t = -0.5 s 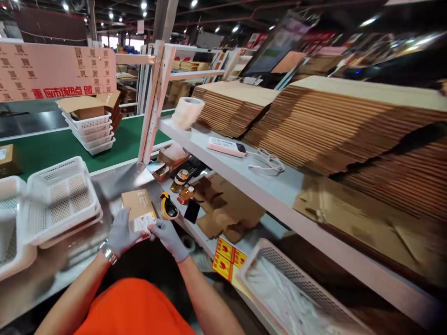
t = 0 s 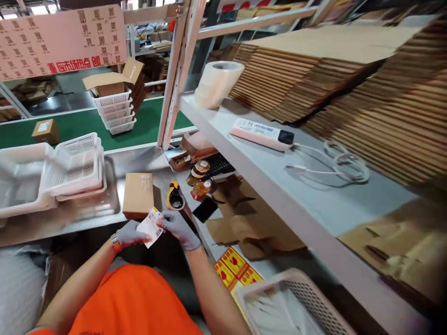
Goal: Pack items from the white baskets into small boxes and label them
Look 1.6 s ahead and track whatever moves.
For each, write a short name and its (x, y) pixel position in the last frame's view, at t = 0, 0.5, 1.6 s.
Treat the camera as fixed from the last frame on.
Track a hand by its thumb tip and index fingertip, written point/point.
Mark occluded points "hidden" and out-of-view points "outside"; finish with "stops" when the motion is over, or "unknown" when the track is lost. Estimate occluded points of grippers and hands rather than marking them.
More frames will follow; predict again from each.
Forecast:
white shipping label: (151, 226) (146, 210) (136, 201)
left hand: (153, 237)/(151, 236) (155, 218)/(151, 219) (142, 208)/(140, 205)
right hand: (155, 221)/(158, 224) (160, 225)/(153, 226) (142, 212)/(140, 216)

